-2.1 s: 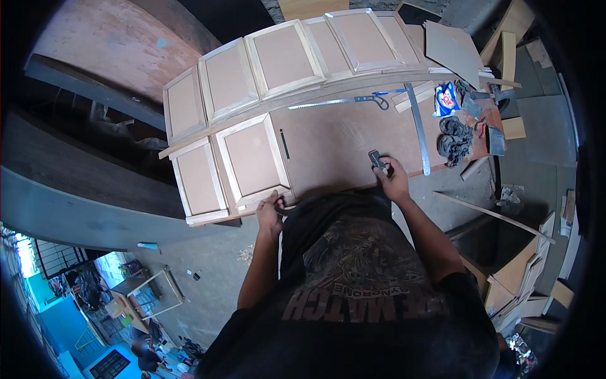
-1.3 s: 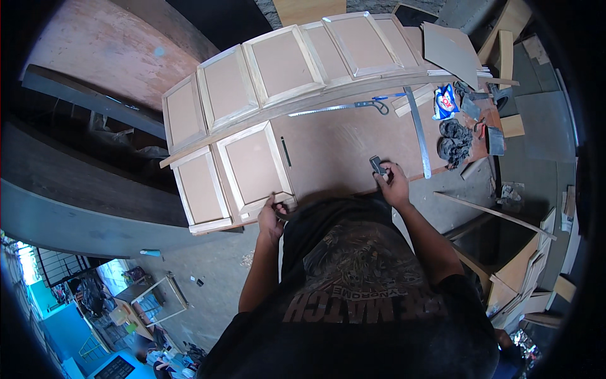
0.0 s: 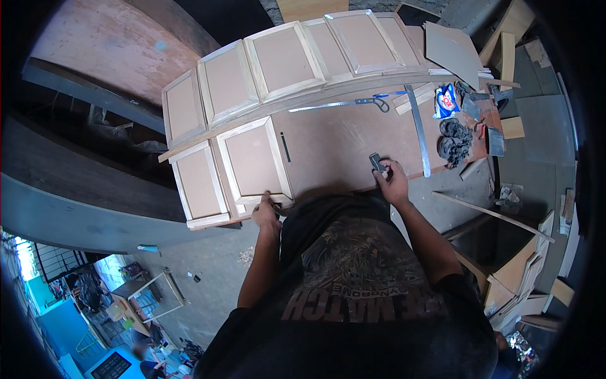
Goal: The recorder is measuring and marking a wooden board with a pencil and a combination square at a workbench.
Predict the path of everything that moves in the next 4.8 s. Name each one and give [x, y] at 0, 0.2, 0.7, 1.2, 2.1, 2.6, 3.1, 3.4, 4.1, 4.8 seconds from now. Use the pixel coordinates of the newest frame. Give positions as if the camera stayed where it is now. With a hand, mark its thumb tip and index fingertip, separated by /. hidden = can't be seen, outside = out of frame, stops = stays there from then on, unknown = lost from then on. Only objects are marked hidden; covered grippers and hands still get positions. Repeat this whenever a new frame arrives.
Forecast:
left hand: [266, 190]/[269, 199] [264, 192]/[269, 199] [263, 191]/[269, 199] [262, 190]/[269, 197] [261, 189]/[266, 199] [261, 190]/[265, 199] [257, 191]/[264, 199] [259, 191]/[265, 198] [254, 192]/[258, 201] [276, 198]/[272, 190]

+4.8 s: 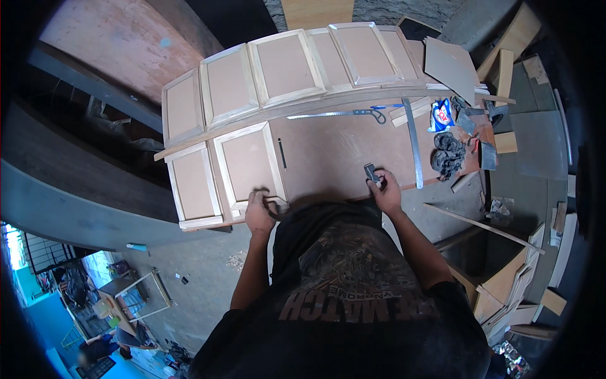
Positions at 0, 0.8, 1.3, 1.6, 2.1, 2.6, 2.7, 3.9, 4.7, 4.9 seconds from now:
small hand plane: [372, 174] [373, 175] [372, 175] [372, 175] [358, 169] [362, 172] stops
dark green pencil: [282, 153] [282, 153] [282, 153] [282, 153] [282, 153] [282, 153] [282, 153] [292, 154] [323, 165] [325, 167]
left hand: [270, 203]/[266, 195] [272, 208]/[268, 199] [270, 206]/[265, 200] [269, 206]/[264, 200] [270, 208]/[264, 199] [271, 207]/[265, 198] [272, 207]/[264, 197] [275, 206]/[267, 197] [271, 206]/[258, 189] [268, 210]/[247, 195]
right hand: [370, 182]/[377, 173] [370, 182]/[377, 174] [370, 182]/[377, 174] [369, 182]/[375, 175] [359, 176]/[363, 168] [337, 174]/[335, 161] [319, 176]/[315, 163] [307, 173]/[305, 165] [329, 175]/[327, 161] [331, 177]/[331, 162]

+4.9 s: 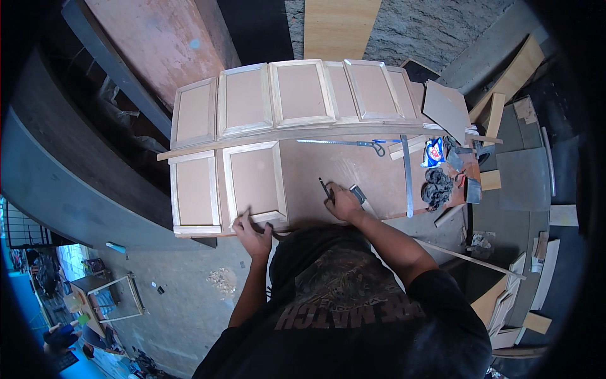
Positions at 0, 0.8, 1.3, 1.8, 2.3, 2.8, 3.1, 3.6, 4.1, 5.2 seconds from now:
small hand plane: [361, 198] [361, 198] [361, 198] [361, 198] [361, 198] [361, 198] [361, 198] [356, 195] [389, 161] [393, 168]
dark green pencil: [326, 190] [341, 181] hidden hidden hidden hidden hidden hidden hidden [318, 194]
narrow hand saw: [343, 143] [343, 143] [343, 143] [349, 147] [331, 149] [391, 150] [414, 153] [417, 159] stops
left hand: [266, 226]/[248, 208] [259, 225]/[247, 226] [254, 226]/[246, 224] [246, 230]/[235, 231] [248, 231]/[243, 232] [247, 233]/[245, 235] [249, 231]/[246, 233] [251, 229]/[246, 229] [252, 231]/[247, 232] [255, 226]/[228, 227]
right hand: [329, 201]/[330, 187] [341, 193]/[342, 194] [359, 153]/[358, 158] [358, 167]/[356, 160] [349, 155]/[350, 147] [393, 176]/[399, 174] [412, 175]/[419, 176] [353, 206]/[357, 193] [381, 164]/[390, 159] [311, 201]/[314, 193]

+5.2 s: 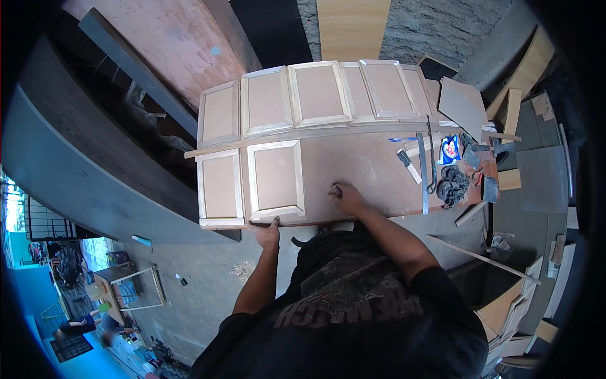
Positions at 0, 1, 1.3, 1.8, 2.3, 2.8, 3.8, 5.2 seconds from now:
dark green pencil: [337, 190] [327, 196] [335, 195] [367, 180] hidden hidden hidden [410, 218]
crumpled gray rag: [452, 186] [452, 186] [452, 186] [452, 186] [451, 183] [443, 160] [370, 192] [397, 215]
rectangular MDF panel: [276, 181] [290, 182] [297, 181] stops
short mitered wood strip: [277, 213] [289, 216] [302, 215] stops
long mitered wood strip: [299, 176] [313, 178] [320, 174] stops
short mitered wood strip: [274, 145] [289, 147] stops
long mitered wood strip: [253, 182] [265, 182] [272, 185] stops
left hand: [277, 220]/[251, 220] [289, 221]/[264, 212] [301, 224]/[271, 217] [301, 220]/[284, 215] [321, 225]/[327, 211] [316, 221]/[321, 213] [269, 281]/[262, 279] [252, 262]/[254, 259]
right hand: [330, 196]/[334, 189] [317, 206]/[317, 204] [324, 206]/[324, 202] [363, 180]/[365, 177] [441, 188]/[459, 190] [446, 180]/[453, 168] [374, 205]/[373, 189] [393, 217]/[402, 210]

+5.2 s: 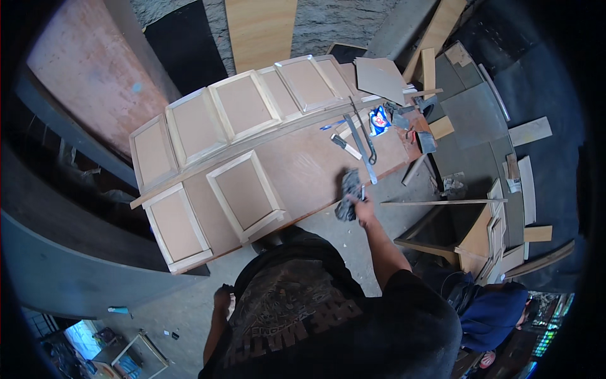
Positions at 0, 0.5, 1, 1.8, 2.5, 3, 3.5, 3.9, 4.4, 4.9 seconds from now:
dark green pencil: [363, 192] [326, 173] [287, 199] [295, 196] [282, 205] [284, 205] [280, 219] [282, 212] [286, 205] [285, 207]
crumpled gray rag: [349, 194] [366, 155] stops
long mitered wood strip: [267, 182] [267, 182] [267, 182] [275, 175] stops
short mitered wood strip: [231, 164] [231, 164] [232, 164] [242, 155] stops
long mitered wood strip: [224, 206] [224, 206] [225, 205] [232, 195] stops
left hand: [232, 289]/[232, 286] [233, 247]/[232, 244] [241, 235]/[230, 224] [251, 232]/[238, 212] [251, 234]/[248, 222] [247, 230]/[246, 221] [248, 230]/[245, 224] stops
right hand: [347, 197]/[352, 188] [314, 173]/[315, 173] [283, 205]/[285, 204] [288, 203]/[289, 192] [280, 215]/[279, 198] [281, 213]/[281, 197] [286, 227]/[281, 214] [287, 217]/[282, 207] stops

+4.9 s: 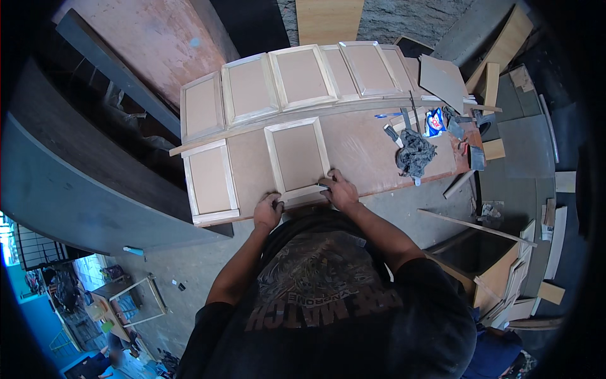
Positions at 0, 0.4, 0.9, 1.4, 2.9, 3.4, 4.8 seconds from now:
dark green pencil: [324, 186] [323, 185] [328, 180] [307, 181] [322, 183] [324, 187] [310, 163]
short mitered wood strip: [304, 191] [303, 191] [307, 180] [290, 167] [284, 175] stops
long mitered wood strip: [323, 150] [323, 150] [323, 150] [323, 150] [323, 150] [323, 150] [299, 157]
left hand: [281, 204]/[279, 197] [282, 204]/[279, 196] [283, 203]/[276, 190] [283, 206]/[273, 187] [219, 209]/[197, 219] [225, 209]/[202, 218] [241, 188]/[223, 181]
right hand: [324, 194]/[321, 183] [322, 194]/[321, 182] [325, 188]/[326, 176] [304, 187]/[310, 179] [315, 187]/[321, 180] [317, 191]/[324, 186] [301, 166]/[307, 164]

